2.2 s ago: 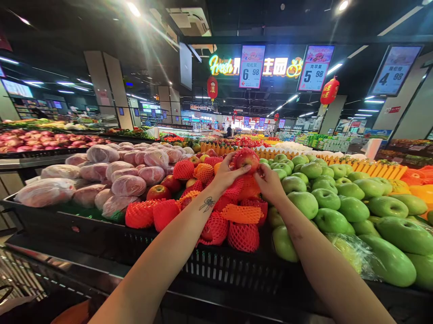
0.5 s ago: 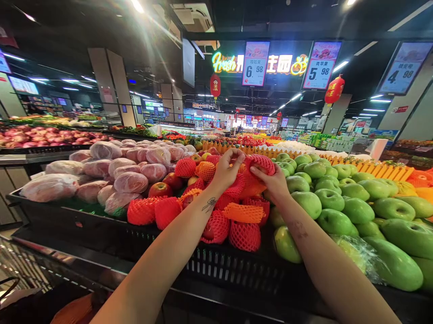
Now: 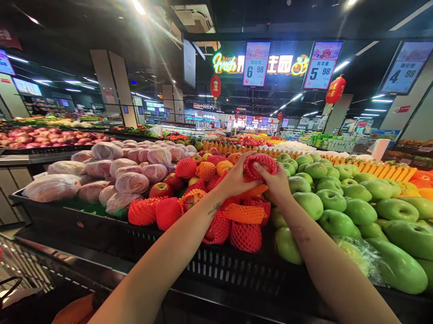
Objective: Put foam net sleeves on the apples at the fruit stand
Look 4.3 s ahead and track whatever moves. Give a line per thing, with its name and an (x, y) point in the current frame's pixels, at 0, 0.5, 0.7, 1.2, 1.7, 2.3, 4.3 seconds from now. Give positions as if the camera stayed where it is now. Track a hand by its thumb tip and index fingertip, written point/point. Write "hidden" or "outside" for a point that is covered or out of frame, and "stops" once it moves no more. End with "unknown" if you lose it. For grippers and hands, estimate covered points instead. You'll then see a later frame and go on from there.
red apple: (254, 167) (222, 152) (233, 160) hidden hidden hidden hidden
red foam net sleeve: (261, 166) (223, 151) (233, 159) (238, 169) (253, 180) stops
orange foam net sleeve: (252, 191) (252, 191) (251, 194) (262, 172) (251, 161) (252, 166) hidden
left hand: (262, 182)/(260, 158) (234, 153)/(223, 149) (240, 168)/(229, 153) (246, 174)/(233, 164) (239, 155)/(240, 157) (252, 175)/(253, 170) (244, 154)/(246, 156)
right hand: (254, 164)/(262, 160) (248, 180)/(253, 171) (249, 188)/(252, 179) (272, 164)/(276, 167) (254, 168)/(261, 167) (250, 172)/(255, 174) unknown

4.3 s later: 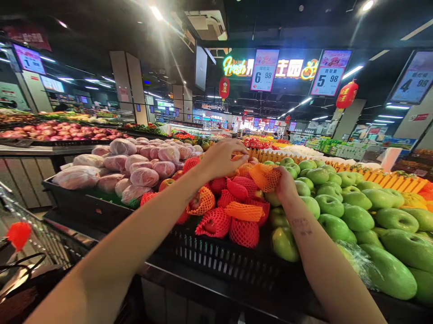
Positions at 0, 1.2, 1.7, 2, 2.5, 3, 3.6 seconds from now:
orange foam net sleeve: hidden hidden hidden (273, 174) (253, 185) (246, 191) (262, 187)
red apple: (166, 185) hidden (175, 180) (188, 163) (237, 153) (247, 163) hidden
left hand: (247, 157)/(249, 159) (181, 190)/(173, 184) (183, 189)/(173, 176) (193, 172)/(182, 156) (239, 141)/(242, 145) (249, 153)/(245, 153) unknown

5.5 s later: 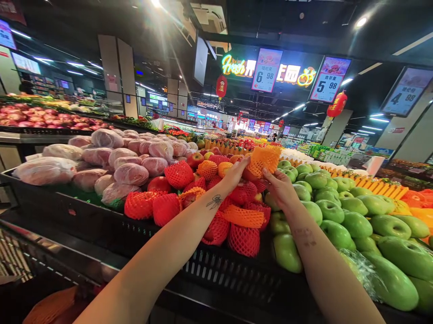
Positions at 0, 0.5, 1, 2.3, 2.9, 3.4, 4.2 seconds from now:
orange foam net sleeve: (263, 160) (249, 167) (258, 174) (264, 167) (260, 167) (252, 164) (252, 168)
red apple: (261, 163) (247, 167) (256, 174) (264, 168) (260, 168) (252, 165) (252, 168)
right hand: (262, 171)/(261, 168) (248, 182)/(255, 182) (245, 188)/(259, 163) (253, 180)/(263, 163) (249, 183)/(257, 167) (264, 168)/(260, 170) (265, 169)/(264, 172)

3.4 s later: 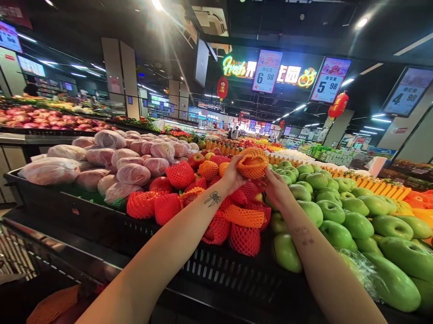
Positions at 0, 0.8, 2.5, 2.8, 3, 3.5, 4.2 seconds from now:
red apple: (252, 165) (253, 168) (257, 168) (254, 158) (257, 157) (255, 163) (260, 168)
left hand: (243, 151)/(252, 157) (239, 149)/(249, 165) (246, 152)/(254, 161) unknown
right hand: (264, 168)/(260, 170) (265, 169)/(264, 172) (260, 169)/(262, 174) (266, 164)/(259, 175) (269, 165)/(264, 170) (266, 168)/(266, 170) (272, 164)/(266, 167)

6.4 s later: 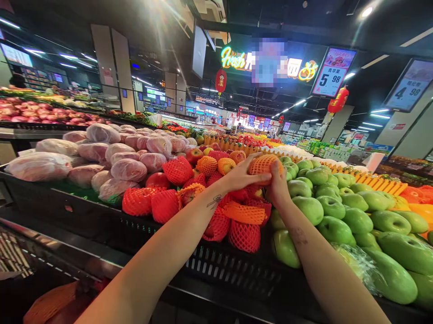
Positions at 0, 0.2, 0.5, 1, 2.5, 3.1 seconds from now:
orange foam net sleeve: (265, 167) (250, 160) (232, 152) (243, 164) hidden (235, 155)
red apple: (265, 167) (250, 160) (232, 152) (243, 164) hidden hidden
red foam net sleeve: hidden (255, 185) (256, 174) (258, 176) (252, 184) (261, 177)

